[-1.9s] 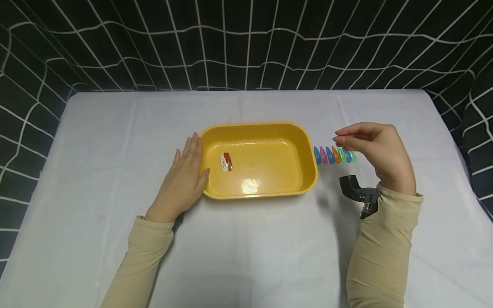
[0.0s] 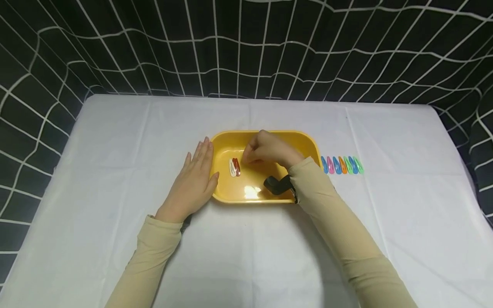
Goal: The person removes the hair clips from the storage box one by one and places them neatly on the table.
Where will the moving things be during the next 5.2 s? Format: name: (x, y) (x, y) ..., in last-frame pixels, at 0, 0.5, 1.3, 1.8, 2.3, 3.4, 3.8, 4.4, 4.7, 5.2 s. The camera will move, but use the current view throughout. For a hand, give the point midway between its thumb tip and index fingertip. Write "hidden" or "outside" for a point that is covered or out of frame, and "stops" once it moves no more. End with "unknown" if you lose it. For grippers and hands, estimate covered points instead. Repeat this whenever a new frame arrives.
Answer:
red hair clip: (236, 165) (237, 165) (243, 165) (247, 164) (248, 165) (264, 156) (274, 152) (294, 152) (306, 153) (325, 153)
right hand: (256, 160) (249, 166) (251, 165) (253, 164) (258, 161) (274, 151) (282, 148) (302, 148) (313, 149) (329, 152)

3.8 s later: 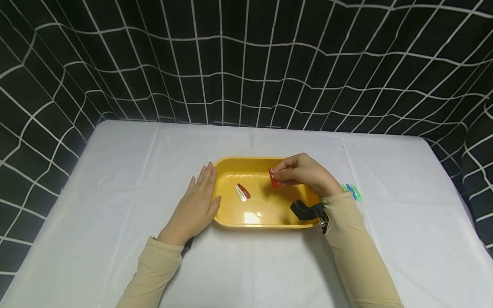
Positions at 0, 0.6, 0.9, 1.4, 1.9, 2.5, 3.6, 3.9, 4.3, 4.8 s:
red hair clip: (273, 178) (293, 178) (305, 179) (322, 180) (336, 179) (358, 182) (365, 194) stops
right hand: (281, 174) (301, 174) (311, 176) (327, 179) (340, 177) (359, 179) (367, 191) stops

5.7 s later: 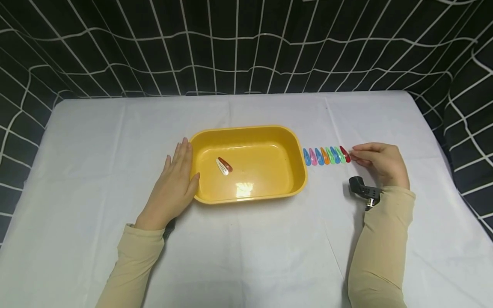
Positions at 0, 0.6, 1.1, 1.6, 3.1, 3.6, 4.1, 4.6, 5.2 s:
right hand: (354, 151) (354, 143) (349, 140) (340, 140) (289, 138) (262, 143) (247, 150) (242, 155) (240, 161)

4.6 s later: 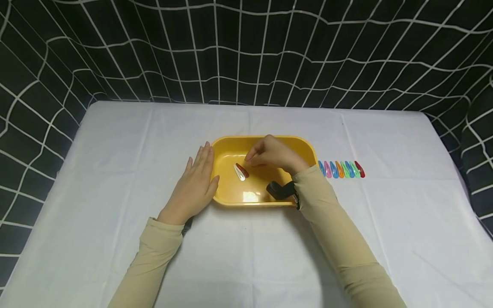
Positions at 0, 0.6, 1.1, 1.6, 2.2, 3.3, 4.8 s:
white hair clip: (239, 173) (239, 173) (239, 173) (241, 172) (242, 171) (248, 172) (264, 167)
right hand: (259, 163) (256, 168) (254, 171) (255, 171) (255, 172) (260, 171) (273, 166)

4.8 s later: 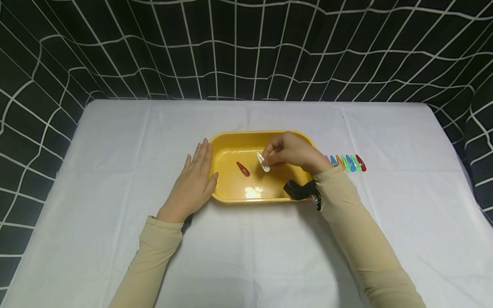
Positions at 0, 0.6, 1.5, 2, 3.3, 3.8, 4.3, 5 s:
white hair clip: (263, 163) (282, 161) (318, 161) (335, 162) (371, 163) stops
right hand: (273, 162) (290, 160) (323, 161) (338, 162) (371, 163) (370, 160) (366, 159) (365, 162)

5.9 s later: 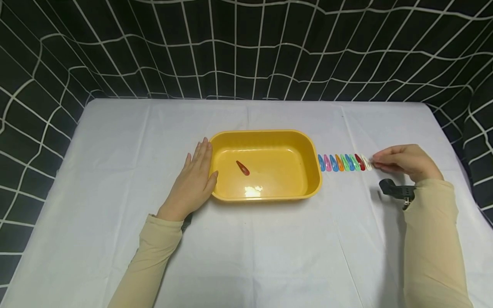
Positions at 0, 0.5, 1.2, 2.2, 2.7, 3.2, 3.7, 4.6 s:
right hand: (371, 157) (363, 149) (345, 148) (300, 152) (275, 154) (262, 157) (255, 162) (255, 168)

